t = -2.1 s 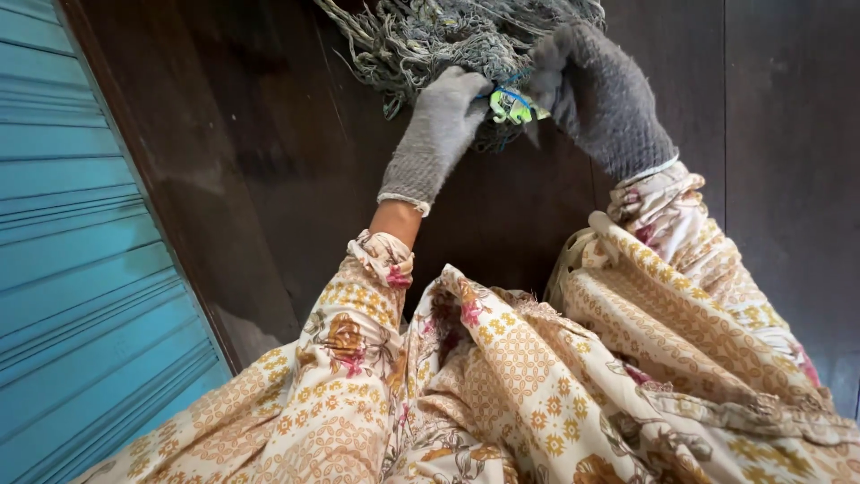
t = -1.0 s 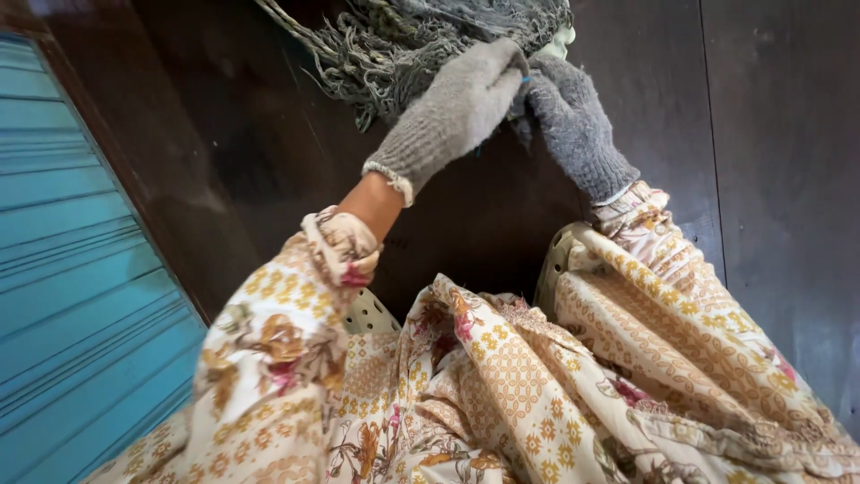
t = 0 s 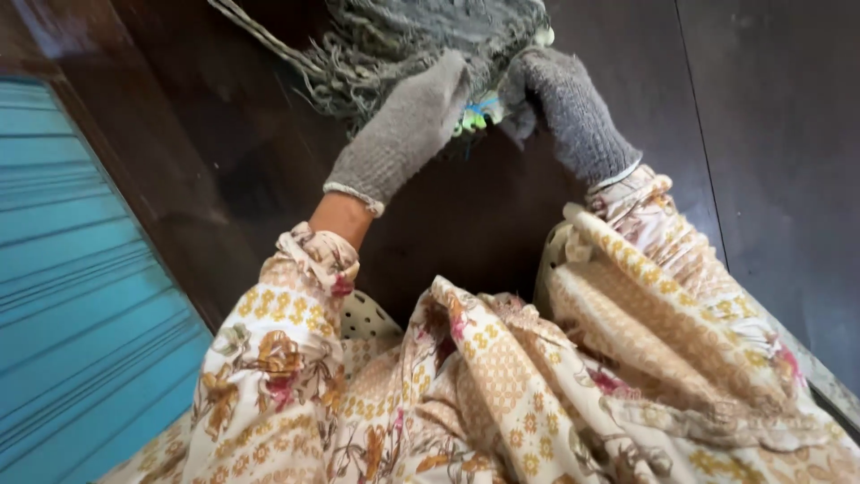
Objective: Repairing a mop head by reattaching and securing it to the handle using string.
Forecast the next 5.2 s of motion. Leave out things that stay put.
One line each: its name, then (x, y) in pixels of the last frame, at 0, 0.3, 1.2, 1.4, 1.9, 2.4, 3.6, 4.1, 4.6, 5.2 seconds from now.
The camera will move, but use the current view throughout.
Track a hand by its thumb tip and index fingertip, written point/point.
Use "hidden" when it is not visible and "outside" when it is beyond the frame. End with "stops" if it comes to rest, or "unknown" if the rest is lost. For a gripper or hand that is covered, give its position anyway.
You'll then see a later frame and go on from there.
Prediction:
string mop with grey strands and long handle: (437, 34) (429, 36) (425, 32) (428, 29) (432, 28) (444, 22) (453, 17) (451, 11) (438, 16) (438, 18)
blue string: (477, 108) (483, 98) (454, 63) (462, 57) (467, 56) (490, 92) (500, 74) (533, 69) stops
left hand: (467, 85)/(459, 77) (475, 100)/(461, 87) (461, 80)/(468, 79) (463, 83)/(470, 82) (471, 72)/(473, 73) (476, 94)/(469, 81) (476, 88)/(463, 88) (482, 77)/(468, 77) (485, 84)/(462, 78) (486, 94)/(473, 92)
right hand: (514, 87)/(515, 101) (508, 95)/(506, 87) (479, 108)/(475, 90) (457, 115)/(459, 89) (495, 89)/(506, 67) (513, 94)/(516, 82) (527, 67)/(530, 56) (485, 103)/(489, 91) (485, 94)/(499, 75) (488, 99)/(495, 75)

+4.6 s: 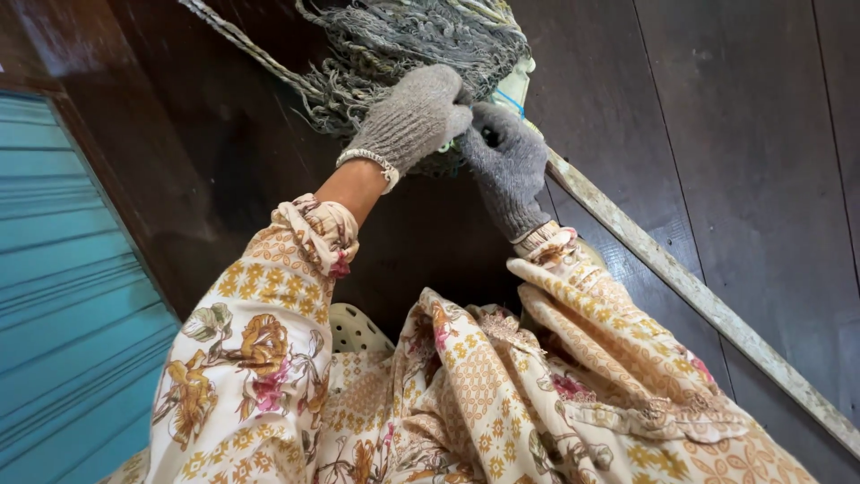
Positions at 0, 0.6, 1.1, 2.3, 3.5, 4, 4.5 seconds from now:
string mop with grey strands and long handle: (419, 54) (419, 56) (420, 64) (434, 58) (431, 60) (433, 68) (431, 76)
blue string: (505, 98) (502, 98) hidden (468, 131) (469, 130) (457, 130) (448, 131)
left hand: (464, 114)/(444, 107) (466, 123)/(455, 120) (469, 120)/(463, 113) (461, 110)/(457, 101) (452, 121)/(457, 110) (434, 110)/(436, 108) (415, 132)/(408, 125)
right hand: (462, 124)/(475, 106) (465, 128)/(471, 106) (471, 141)/(461, 131) (455, 143)/(468, 125) (476, 131)/(481, 122) (494, 127)/(483, 127) (499, 119)/(484, 129)

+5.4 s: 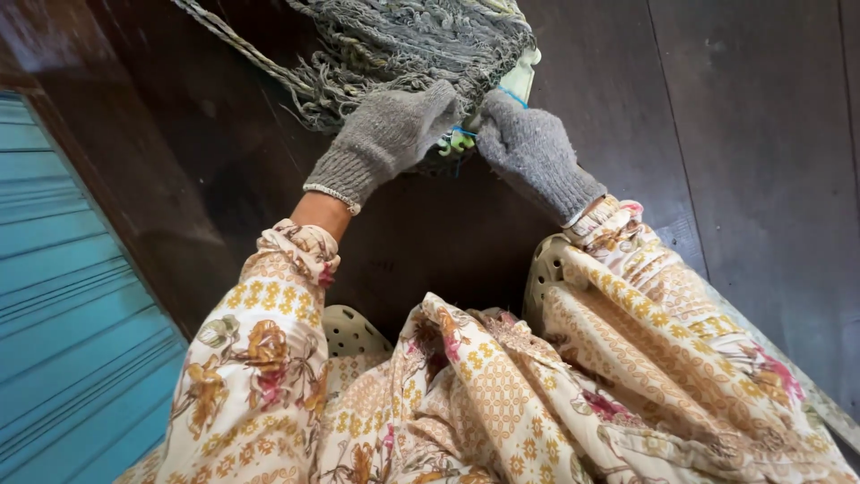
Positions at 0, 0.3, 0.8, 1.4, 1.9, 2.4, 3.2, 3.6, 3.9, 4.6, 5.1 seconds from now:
blue string: (464, 132) (459, 132) (451, 136) (486, 71) (457, 92) (453, 87) (448, 100) (466, 94) (456, 91) (453, 101) (451, 128)
left hand: (451, 121)/(443, 99) (452, 127)/(438, 114) (471, 106)/(463, 94) (471, 89)/(459, 83) (369, 59)/(346, 33) (442, 110)/(430, 98) (451, 110)/(447, 102) (449, 117)/(443, 98) (449, 128)/(444, 112) (444, 111)/(446, 122) (437, 126)/(445, 120)
right hand: (486, 125)/(486, 117) (485, 122)/(481, 117) (495, 69)/(483, 81) (455, 118)/(467, 112) (455, 117)/(467, 113) (455, 120)/(465, 115) (456, 123)/(461, 111) (459, 121)/(463, 109) (459, 122)/(462, 110) (451, 122)/(462, 111) (465, 139)/(469, 117)

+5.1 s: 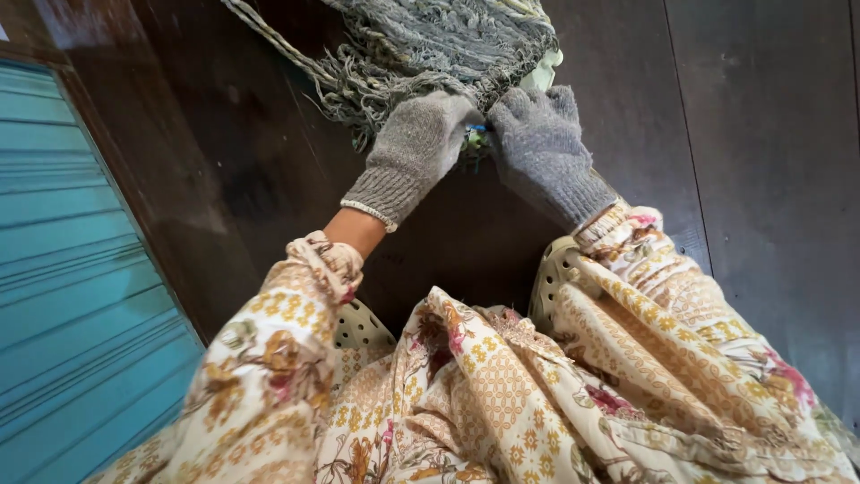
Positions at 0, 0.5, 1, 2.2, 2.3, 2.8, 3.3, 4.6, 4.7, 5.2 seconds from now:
string mop with grey strands and long handle: (450, 56) (452, 60) (454, 69) (426, 56) (422, 56) (446, 60) (472, 57) (482, 77) (491, 76) (503, 74)
blue string: (476, 129) (467, 132) (457, 134) (495, 127) stops
left hand: (463, 126)/(471, 120) (444, 119)/(455, 90) (423, 110)/(432, 102) (286, 48)/(288, 45) (285, 50)/(284, 46) (335, 80)/(263, 55) (389, 103)/(375, 66) (383, 115)/(382, 102) (385, 99)/(383, 89) (429, 90)/(413, 57)
right hand: (489, 141)/(494, 119) (493, 143)/(502, 138) (496, 163)/(499, 139) (547, 185)/(561, 148) (542, 182)/(562, 144) (585, 162)/(580, 155) (600, 158)/(608, 136) (536, 70)/(538, 68) (570, 66)/(574, 57) (573, 96)/(590, 59)

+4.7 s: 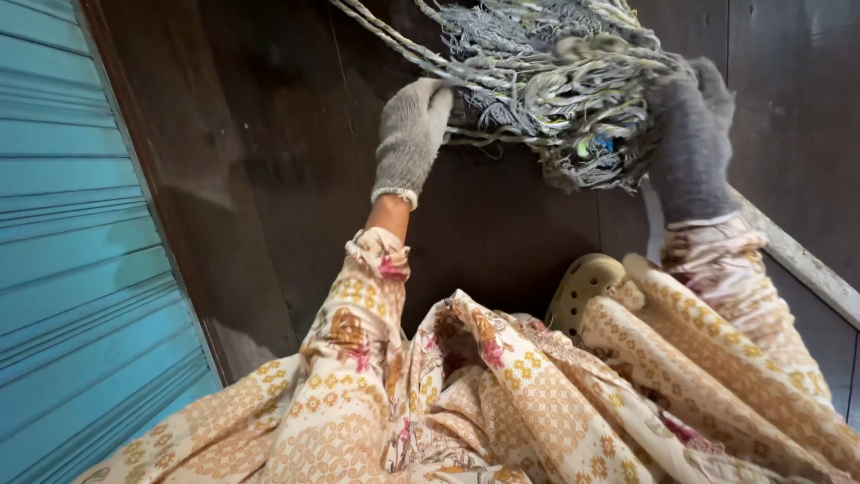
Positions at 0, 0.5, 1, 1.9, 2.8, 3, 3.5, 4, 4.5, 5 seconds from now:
left hand: (448, 95)/(448, 84) (493, 94)/(487, 58) (335, 123)/(304, 61) (446, 102)/(443, 88) (506, 116)/(511, 100) (387, 79)/(401, 78) (428, 139)/(410, 65) (514, 112)/(512, 84) (555, 122)/(546, 114) (481, 92)/(494, 105)
right hand: (648, 95)/(654, 88) (640, 125)/(668, 92) (627, 141)/(645, 82) (614, 143)/(639, 103) (647, 104)/(652, 90) (649, 105)/(651, 93) (633, 117)/(633, 112) (660, 90)/(655, 87) (659, 95)/(649, 87) (658, 97)/(651, 90)

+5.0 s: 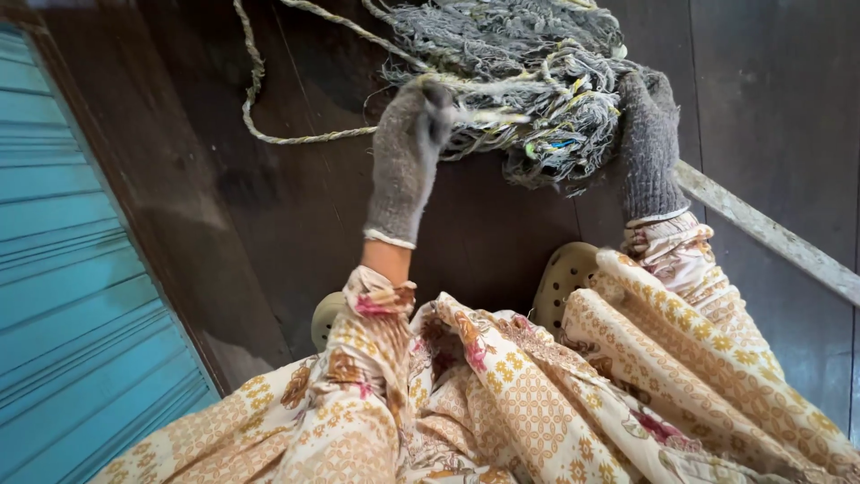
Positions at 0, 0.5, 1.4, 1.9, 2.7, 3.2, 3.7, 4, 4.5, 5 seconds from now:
string mop with grey strands and long handle: (524, 83) (520, 85) (541, 136) (548, 104) (530, 80) (505, 74) (496, 72) (521, 76) (505, 86) (494, 86)
left hand: (436, 92)/(453, 104) (293, 100)/(270, 92) (514, 53)/outside (526, 54)/(536, 18) (492, 80)/(494, 53) (563, 112)/(548, 90) (562, 101)/(555, 79) (467, 104)/(468, 96) (372, 85)/(375, 84) (351, 101)/(350, 98)
right hand: (628, 78)/(621, 71) (630, 81)/(629, 78) (546, 82)/(572, 8) (663, 7)/(650, 4) (615, 81)/(596, 68) (652, 62)/(667, 26) (639, 109)/(636, 85) (643, 79)/(641, 75) (555, 65)/(559, 41) (548, 79)/(554, 61)

